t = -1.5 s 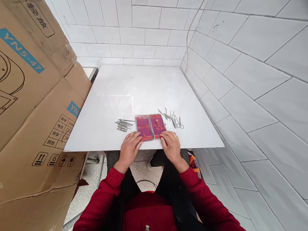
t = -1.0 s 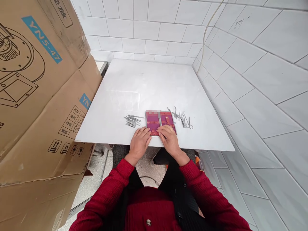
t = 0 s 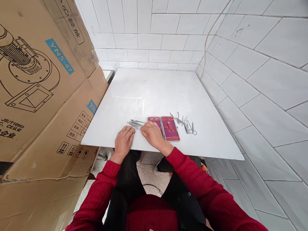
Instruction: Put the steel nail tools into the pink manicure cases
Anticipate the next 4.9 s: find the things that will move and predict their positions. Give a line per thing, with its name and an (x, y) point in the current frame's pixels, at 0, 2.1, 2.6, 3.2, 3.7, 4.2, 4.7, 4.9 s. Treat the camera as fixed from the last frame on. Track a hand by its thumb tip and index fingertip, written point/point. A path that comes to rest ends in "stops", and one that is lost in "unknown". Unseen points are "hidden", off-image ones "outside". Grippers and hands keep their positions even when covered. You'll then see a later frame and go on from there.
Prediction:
right hand: (142, 131)/(141, 132) (142, 127)/(140, 128) (142, 123)/(142, 125) (144, 122)/(143, 124) (142, 122)/(141, 124) (138, 124)/(138, 127) (135, 128)/(134, 125) (136, 128)/(135, 126)

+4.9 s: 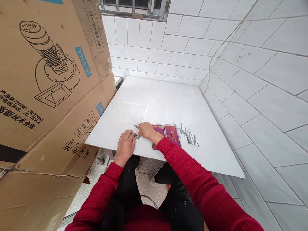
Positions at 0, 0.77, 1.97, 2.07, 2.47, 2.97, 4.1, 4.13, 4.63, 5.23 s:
small steel nail clipper: (139, 129) (156, 128) (155, 124) (155, 124) (155, 124) (155, 125) hidden hidden (158, 126) (158, 126)
left hand: (134, 137)/(136, 134) (154, 150)/(157, 147) (157, 148)/(158, 148) (157, 148)/(158, 148) (156, 149)/(158, 148) (156, 148)/(158, 148) (156, 149)/(158, 148) (156, 149)/(158, 148) (156, 150)/(156, 150) (153, 151)/(152, 153)
right hand: (140, 133)/(139, 131) (158, 131)/(159, 132) (155, 126)/(152, 122) (155, 126)/(152, 122) (155, 126)/(151, 124) (155, 126)/(152, 126) (154, 125)/(152, 126) (154, 125)/(152, 125) (139, 135)/(139, 138) (137, 139)/(135, 138)

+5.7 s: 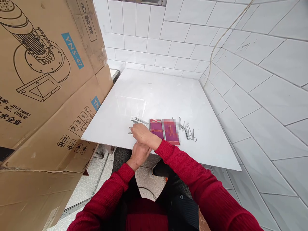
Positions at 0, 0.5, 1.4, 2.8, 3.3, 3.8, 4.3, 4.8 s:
large steel nail clipper: (131, 129) (131, 129) (157, 140) stops
steel nail clipper: (130, 133) (130, 133) (130, 133) (130, 133) (130, 133) (133, 128) (159, 131) (160, 137)
right hand: (135, 133)/(133, 133) (134, 134)/(133, 134) (163, 142)/(162, 140) (157, 132)/(156, 134) (136, 129)/(136, 130) (135, 131)/(136, 131) (162, 134)/(161, 133) (164, 139)/(162, 138)

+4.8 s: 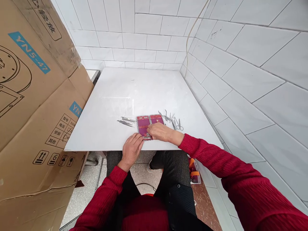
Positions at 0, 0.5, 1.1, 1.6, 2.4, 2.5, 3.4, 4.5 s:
right hand: (153, 135)/(150, 134) (147, 135)/(145, 135) (150, 135)/(144, 134) (150, 133)/(144, 132) (130, 122)/(131, 124) (130, 122)/(131, 124) (132, 120)/(133, 123) (135, 120)/(134, 123)

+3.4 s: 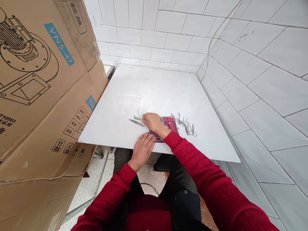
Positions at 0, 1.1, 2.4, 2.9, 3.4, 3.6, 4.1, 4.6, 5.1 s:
flat steel tweezers: (138, 117) (138, 117) (138, 117) (138, 117) (138, 117) (138, 117) (142, 118) (146, 118) (150, 118)
right hand: (145, 119)/(144, 122) (148, 119)/(146, 121) (157, 116)/(155, 119) (153, 120)/(152, 124) (144, 118)/(142, 121) (143, 118)/(142, 121) (140, 119)/(140, 122) (138, 122)/(137, 122) (149, 117)/(149, 115)

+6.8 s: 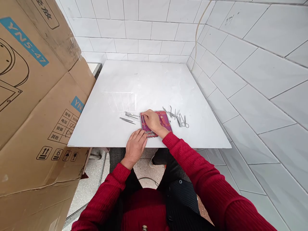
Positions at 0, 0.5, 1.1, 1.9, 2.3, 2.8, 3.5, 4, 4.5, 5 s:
slim steel nail pick: (128, 119) (128, 119) (128, 119) (137, 116) (141, 114) (145, 115) (145, 120) stops
right hand: (146, 115)/(141, 115) (147, 121)/(144, 119) (141, 123)/(140, 122) (131, 122)/(130, 122) (141, 117)/(143, 116) (144, 117)/(143, 109) (146, 115)/(143, 116) (149, 118)/(145, 117) (147, 117)/(142, 115) (148, 117)/(142, 115)

